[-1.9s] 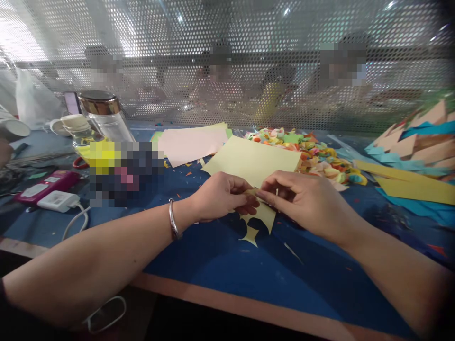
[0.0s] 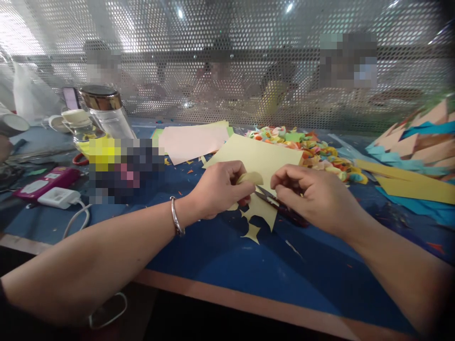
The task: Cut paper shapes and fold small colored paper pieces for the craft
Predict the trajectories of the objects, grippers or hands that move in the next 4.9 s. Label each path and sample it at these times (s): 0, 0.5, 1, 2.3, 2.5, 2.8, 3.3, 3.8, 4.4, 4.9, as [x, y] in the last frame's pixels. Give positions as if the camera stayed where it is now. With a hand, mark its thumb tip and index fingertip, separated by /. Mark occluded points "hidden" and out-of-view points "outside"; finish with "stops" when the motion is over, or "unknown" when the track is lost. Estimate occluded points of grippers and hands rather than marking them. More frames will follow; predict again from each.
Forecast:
small yellow paper cutout: [251, 179] [261, 181] [260, 191] [254, 188] [256, 187] [258, 184] [260, 182] [258, 183] [256, 186] [258, 189]
left hand: [253, 189]/[244, 190] [254, 193]/[242, 191] [263, 198]/[260, 191] [253, 179]/[246, 180] [255, 182]/[250, 183] [262, 181]/[257, 186] [282, 189]/[259, 188] [268, 190]/[258, 190] [261, 192]/[258, 192] [272, 200]/[252, 201]
right hand: [271, 190]/[272, 194] [273, 189]/[278, 196] [266, 195]/[271, 201] [261, 195]/[255, 192] [262, 191]/[258, 193] [263, 186]/[265, 191] [262, 184]/[267, 188] [256, 185]/[263, 187] [260, 184]/[263, 190] [257, 188]/[269, 196]

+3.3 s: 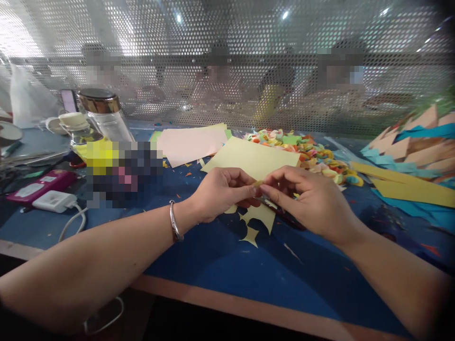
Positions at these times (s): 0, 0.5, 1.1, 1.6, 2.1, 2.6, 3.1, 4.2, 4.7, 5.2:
small yellow paper cutout: [258, 185] [256, 186] [255, 189] [256, 192] [259, 193] [260, 196] [263, 195] [258, 225] stops
small yellow paper cutout: hidden hidden hidden hidden hidden hidden hidden [237, 192] [253, 191] [256, 189]
left hand: [280, 193]/[258, 191] [267, 193]/[257, 193] [260, 195]/[256, 195] [270, 203]/[251, 205] [281, 208]/[253, 208] [281, 213]/[254, 211] [277, 204]/[262, 214] [236, 193]/[237, 190] [251, 194]/[251, 190] [275, 200]/[262, 199]
right hand: [260, 187]/[265, 191] [254, 188]/[261, 190] [258, 188]/[262, 193] [255, 192]/[267, 199] [263, 186]/[270, 201] [262, 188]/[271, 205] [263, 187]/[275, 201] [257, 208]/[265, 214] [260, 200]/[255, 200] [256, 194]/[265, 201]

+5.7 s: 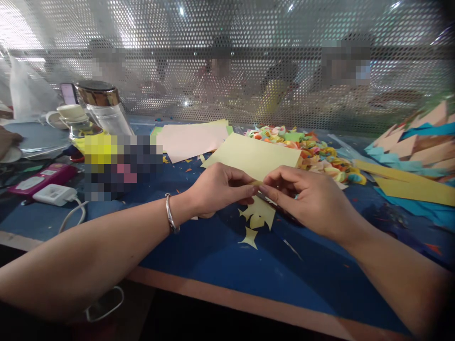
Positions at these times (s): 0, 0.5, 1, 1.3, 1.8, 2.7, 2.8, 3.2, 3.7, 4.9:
small yellow paper cutout: [256, 184] [257, 183] [258, 181] [256, 183] [257, 188] [267, 184] [267, 183] [261, 190] [257, 179] [262, 187]
left hand: [262, 191]/[260, 194] [259, 186]/[259, 196] [258, 185]/[257, 194] [258, 190]/[252, 193] [257, 197]/[253, 197] [245, 188]/[239, 188] [250, 183]/[248, 178] [256, 195]/[263, 190] [256, 182]/[254, 175] [271, 195]/[263, 193]
right hand: [254, 190]/[265, 196] [253, 189]/[266, 194] [256, 188]/[268, 194] [254, 189]/[267, 196] [258, 194]/[267, 200] [269, 190]/[277, 194] [270, 190]/[277, 193] [266, 201]/[273, 205] [268, 189]/[265, 189] [258, 190]/[268, 196]

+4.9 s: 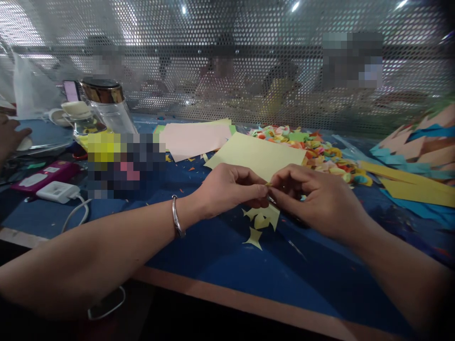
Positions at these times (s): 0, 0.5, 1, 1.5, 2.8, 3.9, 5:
left hand: [276, 195]/[268, 193] [264, 189]/[264, 194] [263, 194]/[261, 198] [275, 207]/[259, 201] [255, 211]/[260, 212] [252, 198]/[251, 194] [260, 192]/[258, 171]
right hand: [263, 190]/[273, 196] [262, 190]/[269, 194] [258, 190]/[270, 196] [260, 190]/[274, 197] [271, 182]/[282, 189] [274, 186]/[278, 194] [269, 188]/[275, 195]

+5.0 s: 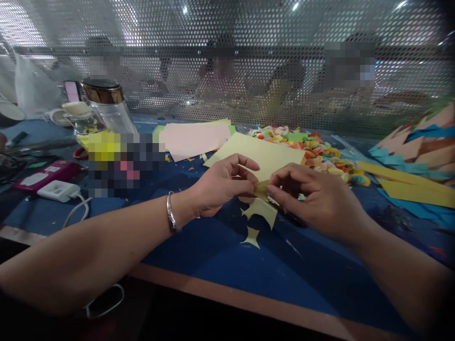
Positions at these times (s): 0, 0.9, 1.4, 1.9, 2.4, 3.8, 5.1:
left hand: [257, 191]/[256, 170] [265, 182]/[256, 171] [271, 185]/[258, 171] [268, 187]/[258, 170] [267, 187]/[257, 170] [273, 191]/[254, 168] [268, 187]/[239, 166]

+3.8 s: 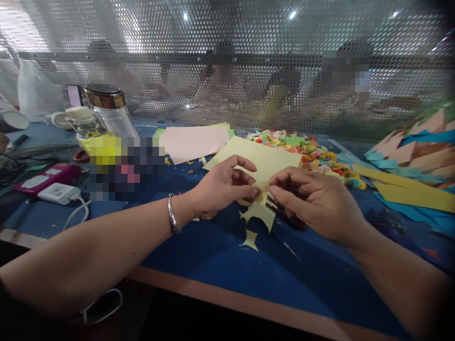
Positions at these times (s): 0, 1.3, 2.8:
left hand: [271, 195]/[252, 172] [266, 190]/[238, 169] [267, 187]/[238, 179]
right hand: [263, 189]/[272, 196] [256, 188]/[263, 193] [257, 187]/[259, 193]

